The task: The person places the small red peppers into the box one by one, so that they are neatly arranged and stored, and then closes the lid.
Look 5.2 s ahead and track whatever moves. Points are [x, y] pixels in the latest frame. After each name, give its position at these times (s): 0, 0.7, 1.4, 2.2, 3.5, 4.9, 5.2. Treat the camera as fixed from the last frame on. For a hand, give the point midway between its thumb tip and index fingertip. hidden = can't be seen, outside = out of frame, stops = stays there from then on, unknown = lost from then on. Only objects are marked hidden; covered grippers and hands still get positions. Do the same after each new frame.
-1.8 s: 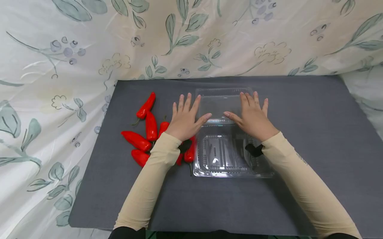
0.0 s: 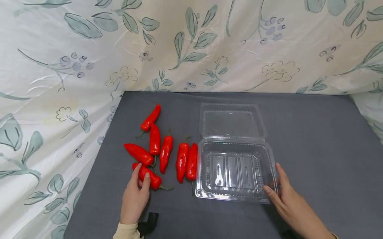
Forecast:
red pepper: [148, 177] [140, 180] [142, 174] [194, 130] [244, 158] [241, 158] [238, 156]
left hand: [144, 170] [140, 175] [143, 170] [194, 130] [246, 159] [241, 159] [243, 151]

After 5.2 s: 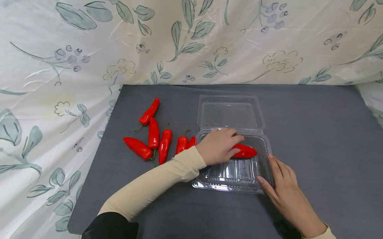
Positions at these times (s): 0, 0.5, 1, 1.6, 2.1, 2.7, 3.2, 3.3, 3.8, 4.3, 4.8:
left hand: [242, 145] [214, 121] [166, 122] [144, 141] [143, 152] [143, 152] [142, 152] [142, 152] [137, 150] [136, 149] [133, 149]

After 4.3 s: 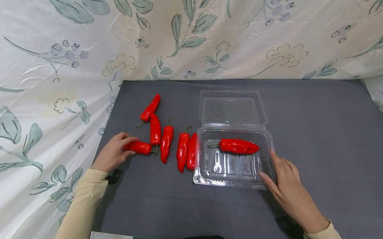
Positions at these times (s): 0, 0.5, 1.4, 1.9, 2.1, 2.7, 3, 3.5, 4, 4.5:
red pepper: [136, 147] [133, 148] [140, 137] [171, 136] [189, 138] [233, 150] [234, 151] [238, 156] stops
left hand: [137, 147] [134, 147] [139, 138] [172, 137] [189, 137] [229, 148] [231, 152] [236, 155] [237, 158] [236, 159]

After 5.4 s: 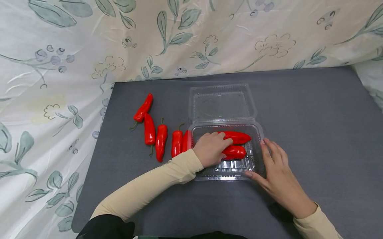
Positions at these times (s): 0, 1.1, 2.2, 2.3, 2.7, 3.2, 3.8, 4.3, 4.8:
red pepper: [177, 145] [177, 145] [175, 149] [174, 149] [174, 149] [169, 149] [166, 134] [190, 133] [225, 143]
left hand: [229, 152] [179, 143] [180, 143] [180, 143] [182, 145] [178, 144] [176, 131] [200, 130] [229, 141]

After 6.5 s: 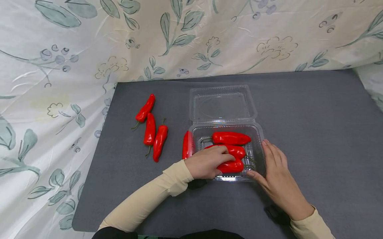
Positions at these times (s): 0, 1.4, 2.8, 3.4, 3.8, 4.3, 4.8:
red pepper: [226, 167] [225, 165] [215, 166] stops
red pepper: [187, 146] [187, 146] [187, 146] [189, 147] [189, 147] [184, 142] [182, 136]
clear plastic box with hinged lid: [224, 136] [224, 136] [244, 133] stops
left hand: [229, 169] [229, 163] [191, 144] [191, 142] [192, 141] [188, 137] [188, 131]
right hand: [256, 159] [252, 163] [270, 161] [270, 162] [271, 162] [270, 162] [266, 162]

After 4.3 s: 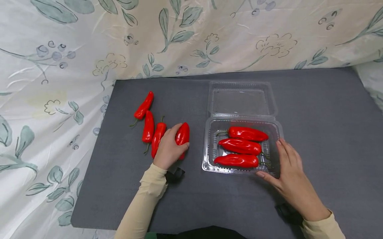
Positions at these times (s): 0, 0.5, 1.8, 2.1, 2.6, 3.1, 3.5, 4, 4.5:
red pepper: [183, 139] [181, 132] [224, 133] [226, 132] [224, 133] [224, 135] [223, 134] [216, 133] [216, 133]
clear plastic box with hinged lid: [243, 131] [240, 132] [217, 133] stops
left hand: [187, 134] [186, 128] [229, 133] [231, 132] [229, 133] [227, 133] [221, 134] [200, 132] [158, 113]
right hand: [269, 159] [265, 160] [241, 160] [241, 160] [241, 160] [241, 160] [241, 160] [239, 161] [238, 160]

